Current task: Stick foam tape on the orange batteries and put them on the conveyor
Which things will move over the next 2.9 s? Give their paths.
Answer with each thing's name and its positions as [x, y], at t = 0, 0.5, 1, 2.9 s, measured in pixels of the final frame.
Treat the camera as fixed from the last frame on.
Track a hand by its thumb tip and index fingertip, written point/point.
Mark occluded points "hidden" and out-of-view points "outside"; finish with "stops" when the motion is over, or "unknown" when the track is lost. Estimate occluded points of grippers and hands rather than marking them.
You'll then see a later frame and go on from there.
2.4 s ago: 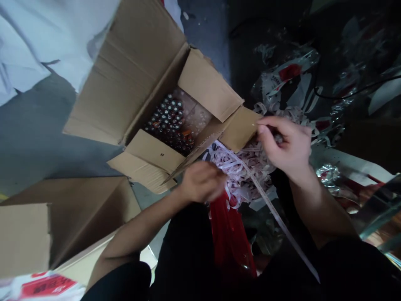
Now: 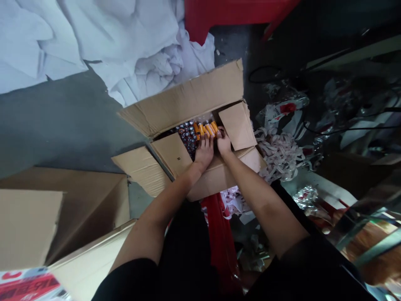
left hand: [211, 145]/[212, 135] [212, 146]/[214, 139] [213, 149]/[208, 135] [255, 180]/[261, 180]
right hand: [220, 130]/[218, 125] [203, 126]/[208, 125] [200, 128]/[202, 131] [286, 159]/[281, 148]

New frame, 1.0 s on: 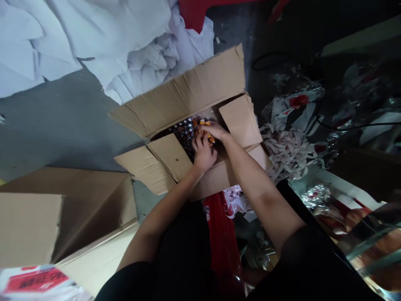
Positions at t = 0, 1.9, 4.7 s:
left hand: [212, 150]/[207, 134] [256, 184]/[262, 183] [219, 140]/[208, 134]
right hand: [197, 128]/[200, 130] [291, 161]/[285, 148] [208, 140]/[200, 138]

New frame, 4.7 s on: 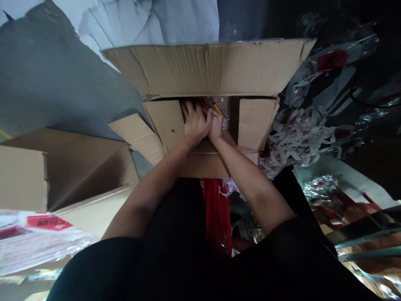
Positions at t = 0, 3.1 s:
handful of orange batteries: [206, 115] [248, 171]
left hand: [215, 109]/[205, 104] [262, 169]/[262, 164]
right hand: [205, 111]/[197, 109] [254, 162]/[244, 153]

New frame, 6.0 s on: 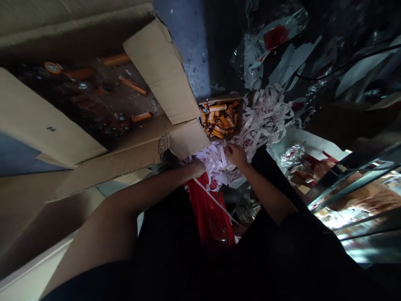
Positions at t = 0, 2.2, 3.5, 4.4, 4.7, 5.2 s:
large cardboard box: [97, 100] [97, 100] [97, 100] [103, 101] [110, 100] [110, 101]
left hand: [215, 165]/[213, 159] [217, 160]/[220, 158] [212, 174]/[214, 174] [94, 160]/[24, 143] [101, 144]/[36, 143] [96, 151]/[32, 144]
right hand: [228, 149]/[226, 148] [214, 135]/[216, 137] [224, 134]/[226, 136] [84, 137]/[63, 129] [74, 135]/[54, 127] [123, 117]/[115, 114]

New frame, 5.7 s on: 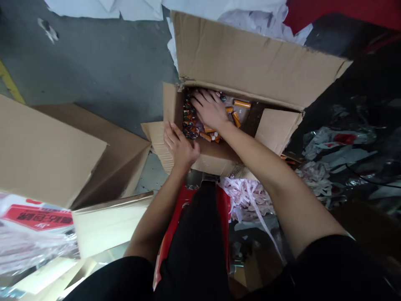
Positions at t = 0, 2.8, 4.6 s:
large cardboard box: [226, 121] [232, 133] [232, 133]
handful of orange batteries: hidden [230, 147] [275, 168]
left hand: [195, 144]/[172, 123] [235, 129]/[229, 139] [276, 165]/[268, 154]

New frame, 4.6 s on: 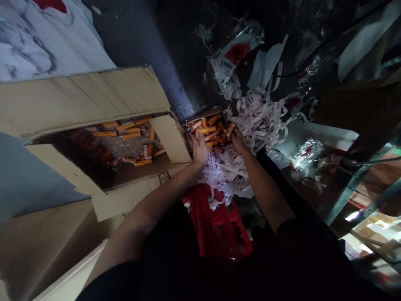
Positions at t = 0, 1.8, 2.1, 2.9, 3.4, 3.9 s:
small cardboard box of orange batteries: [209, 131] [209, 131] [209, 131] [211, 109] [212, 109] [230, 137]
left hand: [201, 134]/[192, 129] [219, 143]/[219, 144] [227, 159]/[225, 157] [197, 119]/[191, 112] [195, 116]/[195, 118] [205, 138]/[199, 134]
right hand: [230, 129]/[227, 128] [232, 168]/[229, 161] [227, 169]/[224, 160] [238, 144]/[233, 140] [232, 103]/[230, 104] unknown

